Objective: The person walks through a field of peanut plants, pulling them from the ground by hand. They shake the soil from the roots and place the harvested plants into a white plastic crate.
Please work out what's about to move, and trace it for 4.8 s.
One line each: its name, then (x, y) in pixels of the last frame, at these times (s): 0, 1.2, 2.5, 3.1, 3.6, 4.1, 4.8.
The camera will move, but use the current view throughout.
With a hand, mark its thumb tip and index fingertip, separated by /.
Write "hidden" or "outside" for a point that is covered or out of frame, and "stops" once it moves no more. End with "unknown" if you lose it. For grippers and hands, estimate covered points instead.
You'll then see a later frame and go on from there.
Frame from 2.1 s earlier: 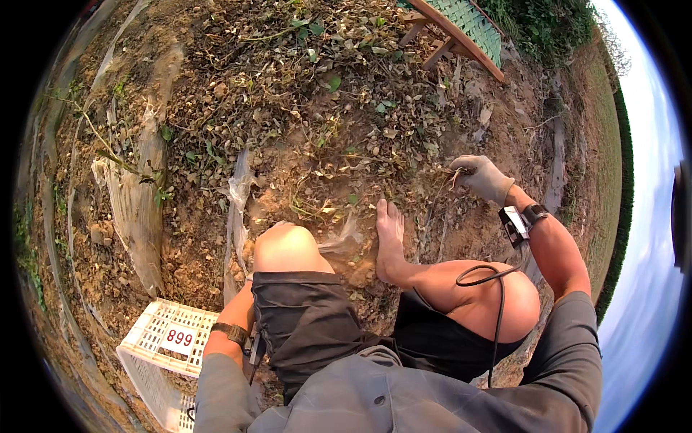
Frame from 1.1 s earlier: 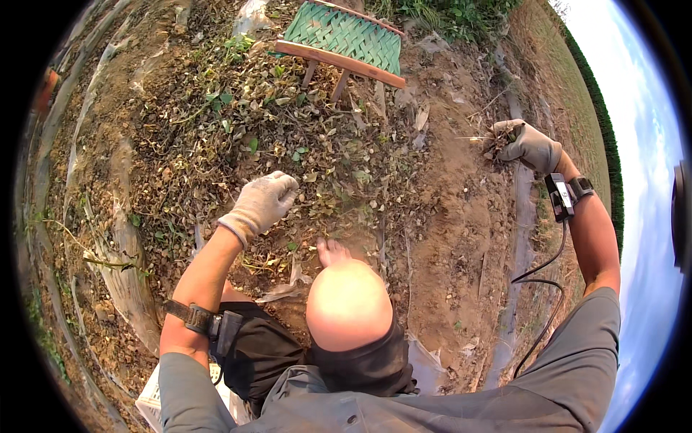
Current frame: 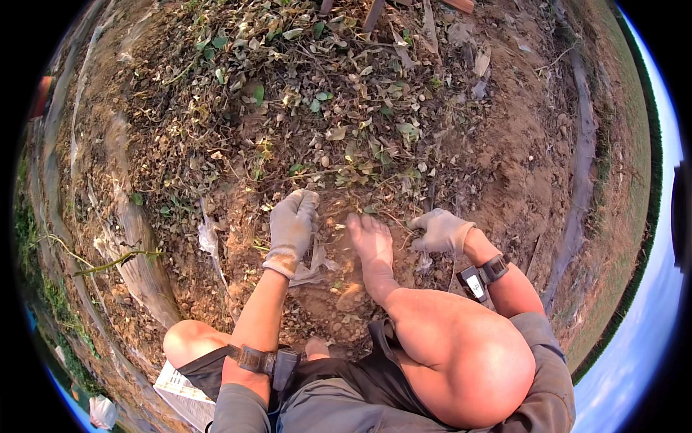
left hand: (314, 194)/(317, 200) (324, 202)/(336, 198) (313, 190)/(312, 180) (325, 208)/(325, 201) (348, 203)/(339, 198) (319, 202)/(323, 215) (310, 202)/(320, 213)
right hand: (419, 240)/(408, 221) (337, 193)/(325, 173) (364, 215)/(349, 202) (358, 138)/(348, 129) (394, 151)/(389, 144) (369, 181)/(367, 173) (323, 150)/(318, 140)

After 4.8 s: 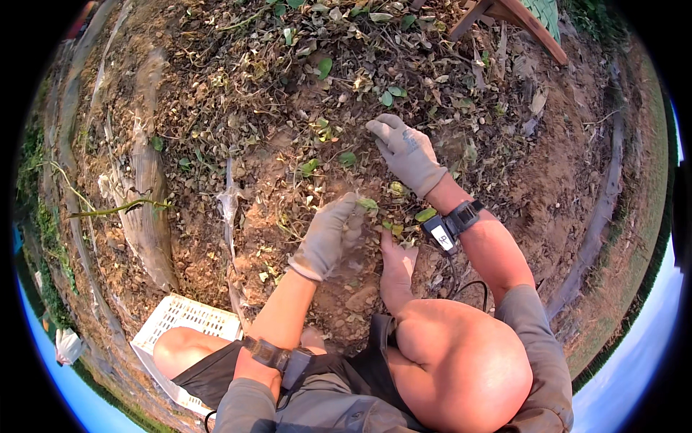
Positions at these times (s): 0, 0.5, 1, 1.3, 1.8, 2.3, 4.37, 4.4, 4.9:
handful of peanut pods: hidden hidden (289, 222) (320, 214) (301, 209) hidden (353, 220) (355, 220) (359, 225)
left hand: (351, 194)/(358, 207) (340, 206)/(353, 204) (281, 198)/(285, 189) (314, 181)/(330, 180) (295, 184)/(303, 186) (341, 194)/(345, 209) (372, 210)/(378, 218) (373, 210)/(380, 218) (369, 217)/(381, 211)
right hand: (377, 144)/(374, 132) (349, 226)/(350, 216) (347, 168)/(346, 162) (354, 174)/(351, 156) (357, 233)/(346, 226) (357, 200)/(348, 187) (441, 192)/(441, 177) (436, 192)/(437, 179) (369, 233)/(368, 214)

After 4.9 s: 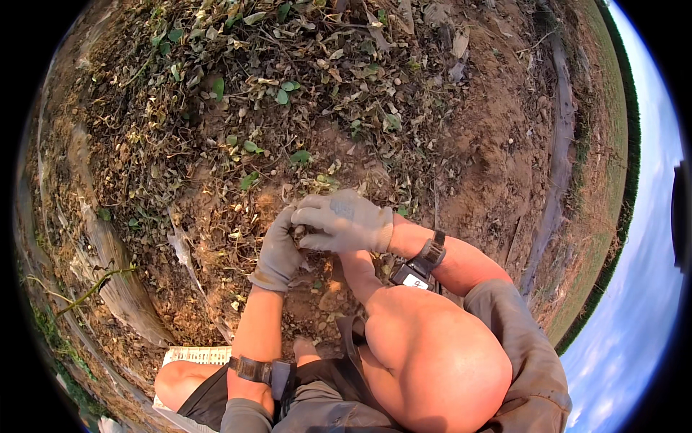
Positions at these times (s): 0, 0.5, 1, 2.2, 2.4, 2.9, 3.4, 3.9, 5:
handful of peanut pods: (299, 231) (301, 243) (264, 250) (303, 222) (301, 229) (290, 241) (286, 239) (286, 242) (298, 239)
left hand: (306, 220)/(317, 210) (307, 222)/(313, 224) (264, 225)/(276, 220) (287, 193)/(306, 194) (292, 198)/(304, 195) (299, 218)/(304, 207) (288, 211)/(297, 204) (287, 214)/(294, 206) (292, 210)/(306, 211)
right hand: (309, 237)/(302, 218) (317, 139)/(322, 110) (364, 162)/(358, 143) (320, 185)/(320, 165) (315, 203)/(308, 176) (386, 164)/(391, 148) (365, 141)/(364, 134) (390, 142)/(388, 135) (381, 112)/(384, 107)

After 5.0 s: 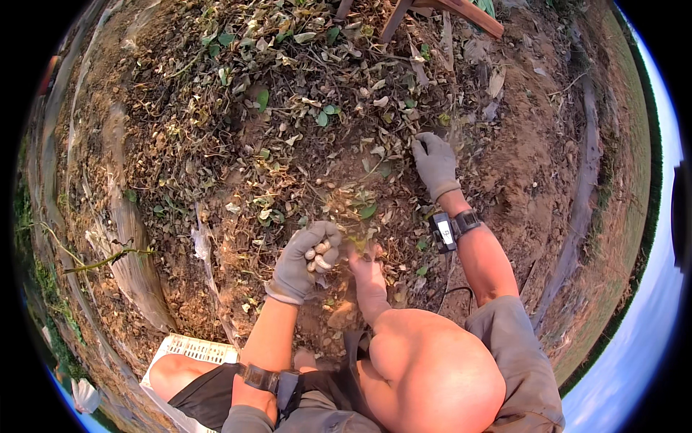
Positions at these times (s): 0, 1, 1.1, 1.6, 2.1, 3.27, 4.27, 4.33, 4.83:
handful of peanut pods: (319, 255) (262, 279) (266, 281) (250, 307) (171, 428) hidden hidden hidden hidden
left hand: (318, 227)/(330, 230) (261, 254)/(272, 251) (263, 255)/(273, 256) (248, 275)/(261, 281) (152, 414)/(161, 411) (280, 422)/(273, 417) (294, 303)/(287, 309) (287, 298)/(278, 304) (318, 324)/(303, 318)
right hand: (414, 144)/(417, 139) (289, 209)/(284, 203) (281, 229)/(282, 220) (259, 281)/(244, 253) (273, 175)/(252, 151) (218, 134)/(209, 122) (183, 172)/(184, 161) (181, 173)/(181, 161) (192, 167)/(191, 158)

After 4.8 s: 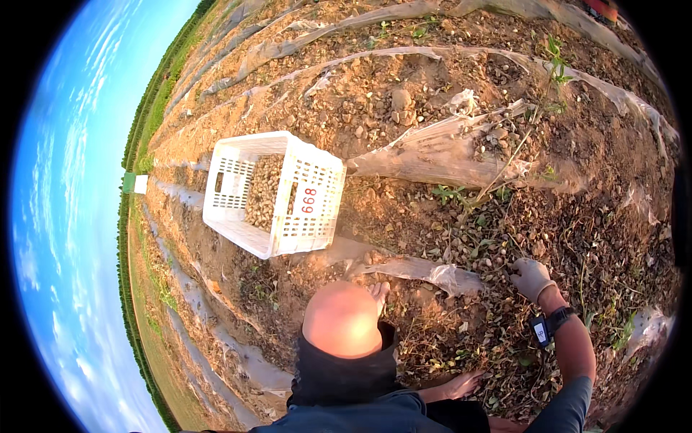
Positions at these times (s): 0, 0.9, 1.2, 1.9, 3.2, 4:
left hand: (346, 323)/(353, 311) (336, 119)/(328, 117) (338, 124)/(328, 129) (379, 93)/(383, 87) (429, 111)/(428, 109) (461, 107)/(458, 101)
right hand: (510, 275)/(517, 268) (517, 296)/(526, 285) (516, 298)/(529, 285) (518, 297)/(525, 284) (513, 292)/(522, 280) (510, 295)/(520, 283)

